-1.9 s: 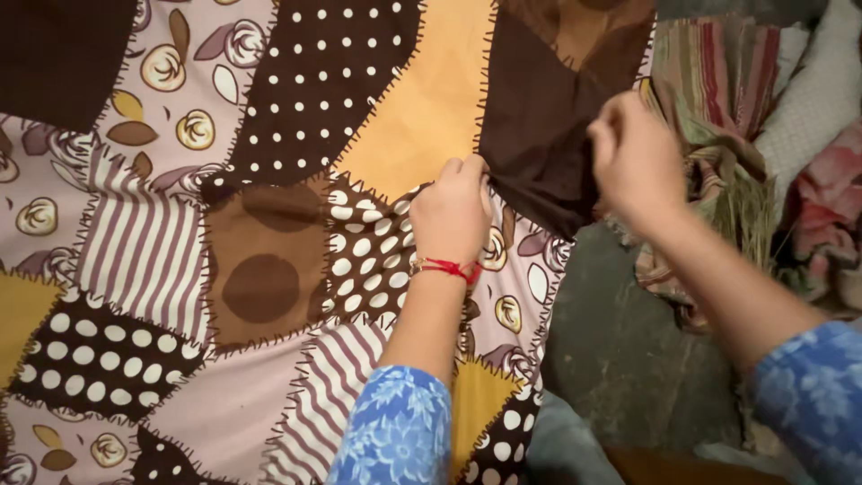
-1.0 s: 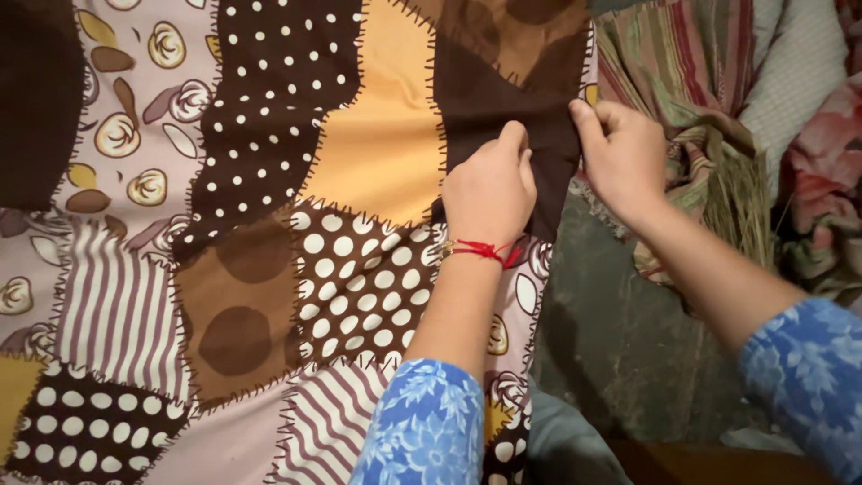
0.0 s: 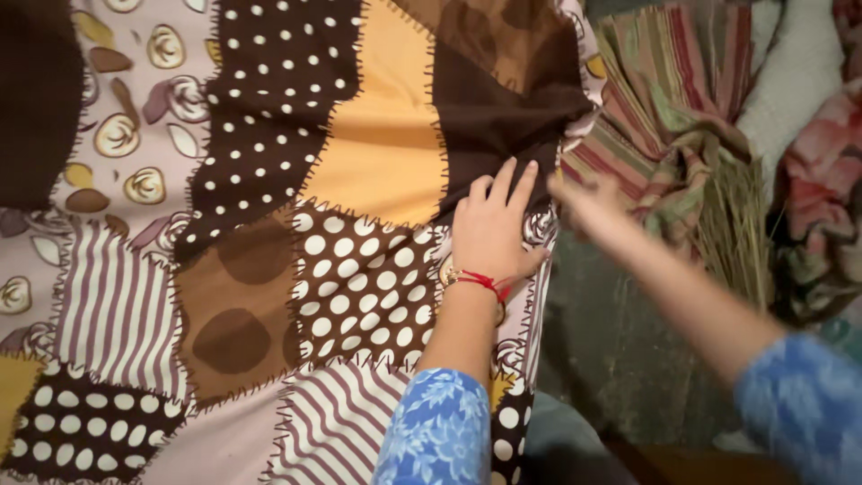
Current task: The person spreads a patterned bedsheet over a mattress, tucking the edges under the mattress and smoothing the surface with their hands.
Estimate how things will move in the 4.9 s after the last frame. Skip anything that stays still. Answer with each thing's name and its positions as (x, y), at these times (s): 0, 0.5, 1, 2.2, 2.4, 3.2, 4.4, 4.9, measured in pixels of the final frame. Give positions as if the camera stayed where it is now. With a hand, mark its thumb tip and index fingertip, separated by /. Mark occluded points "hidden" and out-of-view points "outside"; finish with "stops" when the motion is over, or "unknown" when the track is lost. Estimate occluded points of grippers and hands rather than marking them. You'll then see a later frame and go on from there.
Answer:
patchwork-print bedsheet: (276, 236) (240, 326) (263, 462) outside outside outside outside outside
left hand: (544, 256)/(533, 161) (481, 329)/(476, 312) outside outside outside outside outside outside
right hand: (558, 180)/(574, 188) (531, 296)/(546, 276) (441, 433)/(456, 436) outside outside outside outside outside

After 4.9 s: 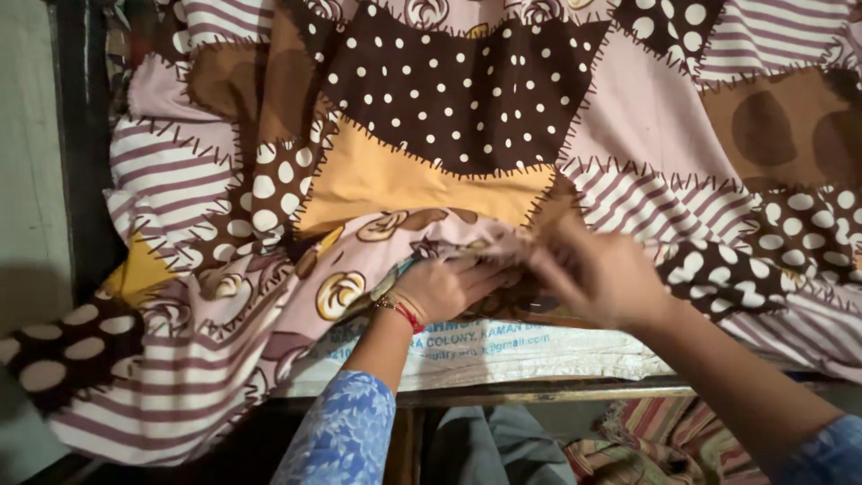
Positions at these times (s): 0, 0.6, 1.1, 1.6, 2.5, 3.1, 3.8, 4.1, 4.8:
patchwork-print bedsheet: (458, 155) (446, 172) (471, 185) (474, 170) (464, 159) (443, 152) (449, 142) (444, 141) (438, 143)
brown floral thin mattress: (498, 290) (495, 318) (495, 318) (338, 285) (357, 303) (357, 303) (357, 303) (292, 308) (300, 284)
left hand: (482, 287)/(513, 273) (495, 307)/(479, 284) (425, 276)/(411, 264) (419, 242)/(422, 237) (317, 249)/(291, 203) (317, 253)/(278, 206) (302, 258)/(275, 224) (278, 270)/(218, 297) (244, 173)/(243, 185)
right hand: (547, 264)/(555, 253) (517, 274)/(531, 279) (517, 270)/(535, 278) (439, 300)/(425, 220) (398, 263)/(404, 233) (400, 237)/(356, 208) (356, 313)/(333, 240) (351, 305)/(324, 232) (357, 311)/(298, 235)

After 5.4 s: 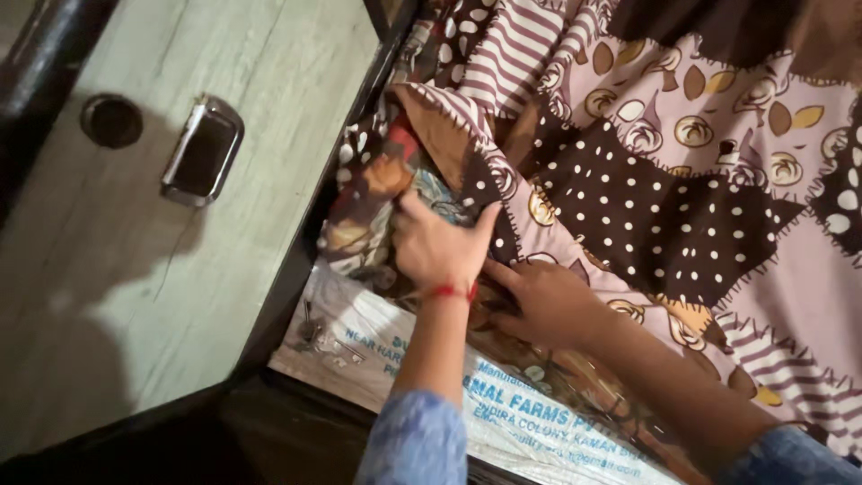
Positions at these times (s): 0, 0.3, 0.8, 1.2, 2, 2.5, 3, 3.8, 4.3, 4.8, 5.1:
patchwork-print bedsheet: (646, 209) (666, 214) (649, 217) (560, 206) (542, 224) (529, 229) (533, 236) (539, 238) (554, 248) (598, 261) (601, 274)
brown floral thin mattress: (431, 276) (472, 305) (323, 229) hidden hidden hidden hidden hidden hidden hidden hidden
left hand: (493, 215)/(414, 207) (484, 213)/(420, 194) (387, 243)/(392, 220) (249, 289)/(273, 270) (278, 284)/(271, 275) (259, 282)/(227, 294) (356, 266)/(331, 217) (364, 206)/(328, 159) (460, 314)/(468, 281) (562, 442)/(574, 400) (567, 407)/(568, 401)
right hand: (497, 325)/(485, 265) (511, 224)/(529, 191) (445, 320)/(433, 251) (389, 353)/(341, 318) (378, 361)/(340, 315) (380, 347)/(370, 323) (380, 383)/(356, 328) (416, 332)/(419, 323) (508, 386)/(515, 339) (601, 451)/(608, 432) (605, 463)/(618, 443)

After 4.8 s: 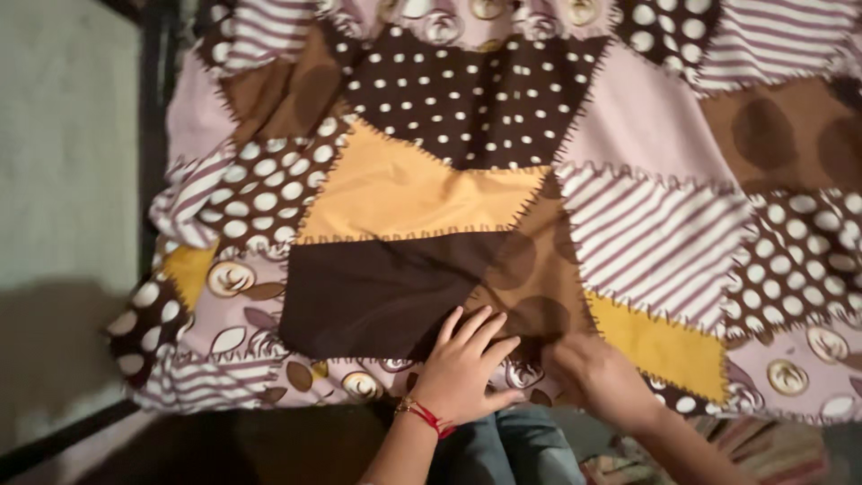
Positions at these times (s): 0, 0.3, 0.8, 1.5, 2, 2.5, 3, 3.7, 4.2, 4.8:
patchwork-print bedsheet: (498, 202) (504, 214) (500, 217) (523, 203) (538, 198) (582, 203) (645, 212) (671, 190) (721, 176) (811, 141)
left hand: (510, 386)/(512, 342) (509, 351)/(507, 346) (518, 340)/(513, 334) (533, 385)/(532, 330) (626, 398)/(632, 361) (641, 406)/(646, 398) (659, 388)/(651, 381) (746, 440)/(759, 412) (750, 437)/(754, 413) (772, 462)/(824, 397)
right hand: (552, 378)/(553, 360) (556, 389)/(563, 367) (595, 407)/(585, 391) (627, 388)/(638, 363) (682, 381)/(695, 370) (705, 418)/(718, 404) (794, 450)/(823, 435) (738, 434)/(716, 444) (756, 458)/(731, 456) (793, 416)/(766, 398)

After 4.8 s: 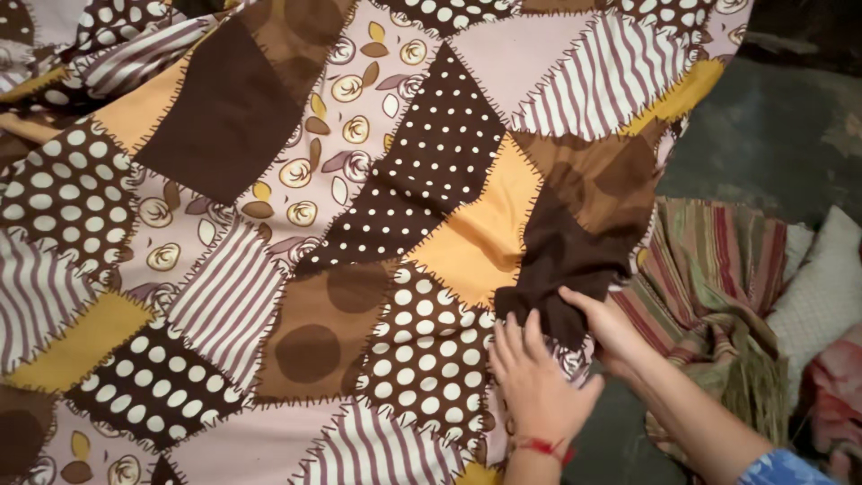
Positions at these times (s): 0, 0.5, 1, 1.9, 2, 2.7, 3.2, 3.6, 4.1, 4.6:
patchwork-print bedsheet: (323, 242) (327, 212) (329, 201) (335, 174) (336, 176) (360, 169) (362, 169) (358, 177) (372, 161) (412, 157)
left hand: (579, 365)/(525, 310) (508, 314)/(477, 272) (521, 272)/(503, 255) (557, 302)/(546, 258) (554, 304)/(547, 257) (532, 304)/(557, 262) (564, 311)/(567, 297) (598, 327)/(592, 315) (570, 275)/(552, 258) (614, 306)/(591, 275)
right hand: (564, 289)/(556, 282) (545, 298)/(537, 250) (546, 303)/(526, 216) (544, 226)/(539, 238) (545, 207)/(540, 226) (639, 162)/(658, 148) (566, 262)/(557, 231) (572, 248)/(556, 220) (601, 251)/(588, 253) (665, 224)/(700, 225)

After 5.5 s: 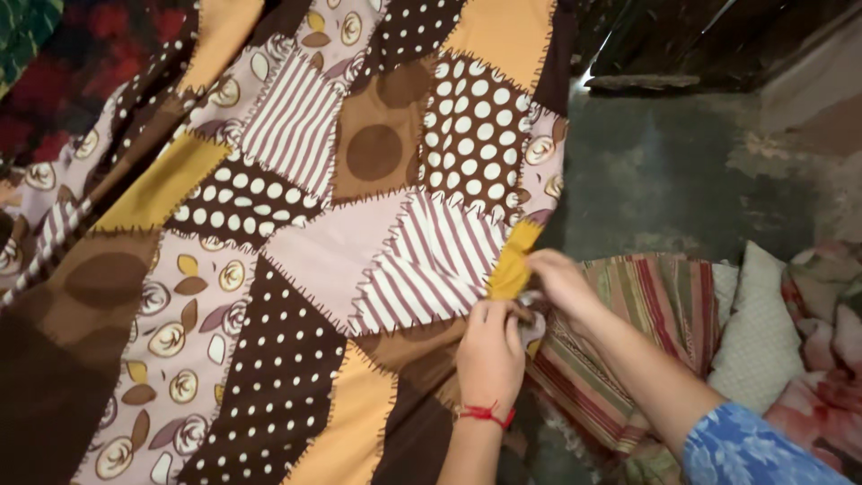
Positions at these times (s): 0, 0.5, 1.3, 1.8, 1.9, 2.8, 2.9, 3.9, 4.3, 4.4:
patchwork-print bedsheet: (303, 256) (242, 285) (270, 241) (283, 212) (281, 204) (311, 171) (319, 176) (315, 201) (198, 218) (186, 217)
brown floral thin mattress: hidden hidden hidden hidden hidden hidden hidden hidden (397, 160) (403, 143)
left hand: (511, 317)/(510, 308) (449, 362)/(422, 331) (440, 276)/(406, 251) (449, 227)/(405, 209) (449, 217)/(405, 201) (446, 138)/(441, 140) (460, 143)/(447, 137) (479, 273)/(439, 221) (364, 251)/(295, 209) (373, 246)/(327, 195)
right hand: (533, 257)/(526, 263) (517, 255)/(511, 251) (494, 203)/(525, 157) (511, 118)/(527, 105) (518, 96)/(527, 98) (539, 159)/(551, 147) (526, 199)/(549, 187) (499, 143)/(485, 151) (394, 159)/(409, 118) (402, 165)/(408, 126)

